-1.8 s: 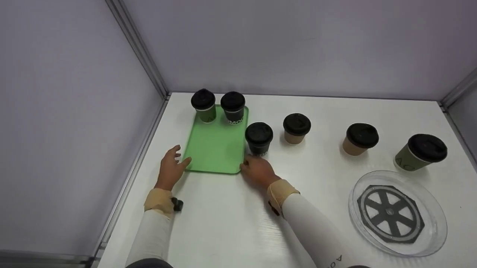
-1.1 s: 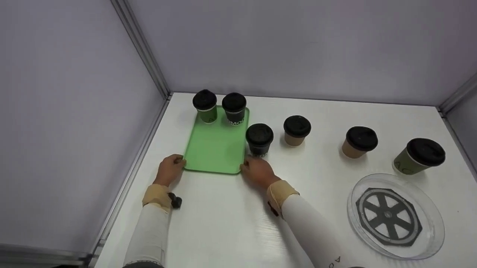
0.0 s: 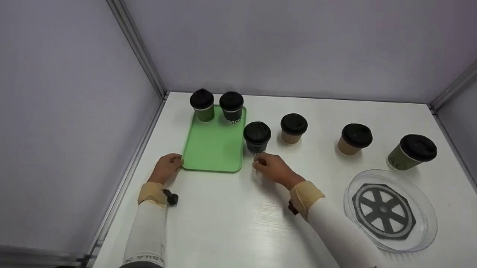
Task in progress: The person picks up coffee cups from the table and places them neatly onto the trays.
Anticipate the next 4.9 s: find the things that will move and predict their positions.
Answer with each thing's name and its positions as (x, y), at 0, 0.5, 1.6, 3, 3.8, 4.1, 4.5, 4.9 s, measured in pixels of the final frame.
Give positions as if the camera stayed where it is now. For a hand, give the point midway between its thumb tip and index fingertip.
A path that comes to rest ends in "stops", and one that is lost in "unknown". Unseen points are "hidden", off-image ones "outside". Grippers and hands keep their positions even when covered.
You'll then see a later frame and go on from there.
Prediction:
black paper cup with black lid: (256, 138) (256, 138) (257, 137) (256, 137) (244, 135) (233, 137) (224, 135) (215, 138)
right hand: (254, 162) (261, 151) (263, 136) (257, 138) (244, 137) (234, 138) (225, 136) (215, 139)

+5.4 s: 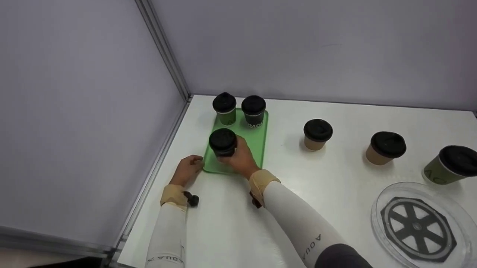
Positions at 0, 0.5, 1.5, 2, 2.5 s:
black paper cup with black lid: (224, 144) (218, 146) (215, 149) stops
right hand: (223, 145) (217, 148) (218, 149) (226, 149) (240, 141)

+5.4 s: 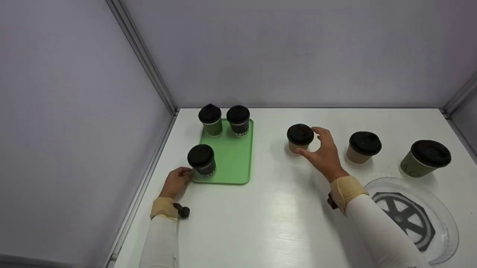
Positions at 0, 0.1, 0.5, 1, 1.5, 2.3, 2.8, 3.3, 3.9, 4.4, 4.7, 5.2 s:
small brown cup with black lid: (300, 138) (300, 138) (300, 138) (300, 138) (300, 138) (299, 138) (300, 137) (292, 137) (279, 139) (268, 142) (263, 145) (256, 148)
right hand: (303, 138) (305, 138) (308, 138) (309, 136) (305, 135) (301, 134) (301, 133) (293, 133) (280, 135) (269, 138) (265, 141) (258, 145)

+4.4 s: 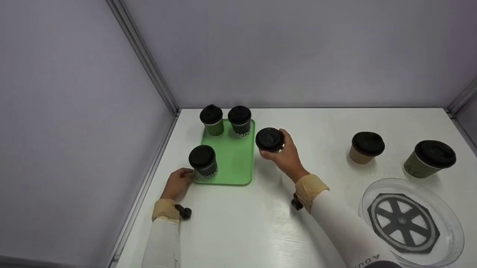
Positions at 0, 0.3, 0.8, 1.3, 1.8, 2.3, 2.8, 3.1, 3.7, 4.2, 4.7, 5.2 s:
small brown cup with black lid: (270, 143) (265, 145) (258, 149) (249, 154) (245, 157) (242, 159) (241, 160) stops
right hand: (271, 139) (266, 141) (259, 145) (251, 149) (247, 153) (244, 154) (243, 156) (241, 157) (241, 158) (241, 159) (246, 159) (259, 160)

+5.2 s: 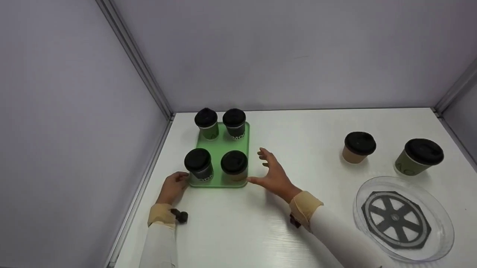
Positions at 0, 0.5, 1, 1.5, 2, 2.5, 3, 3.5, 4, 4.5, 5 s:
left hand: (189, 176) (190, 175) (190, 175) (190, 175) (188, 175) (176, 165) (201, 146) (263, 142) (306, 141) (332, 141) (348, 139)
right hand: (254, 162) (283, 155) (341, 153) (418, 172) (450, 186) (464, 198) (455, 209) (447, 217) stops

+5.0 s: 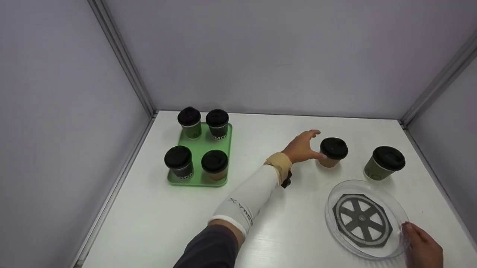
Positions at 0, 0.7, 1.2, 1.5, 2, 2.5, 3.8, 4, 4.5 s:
small brown cup with black lid: (332, 152) (333, 152) (334, 152) (335, 152) (335, 153) (332, 147) (357, 168) (361, 174) (373, 188)
left hand: (323, 144) (332, 147) (333, 147) (333, 149) (335, 150) (333, 144) (358, 166) (362, 171) (374, 185)

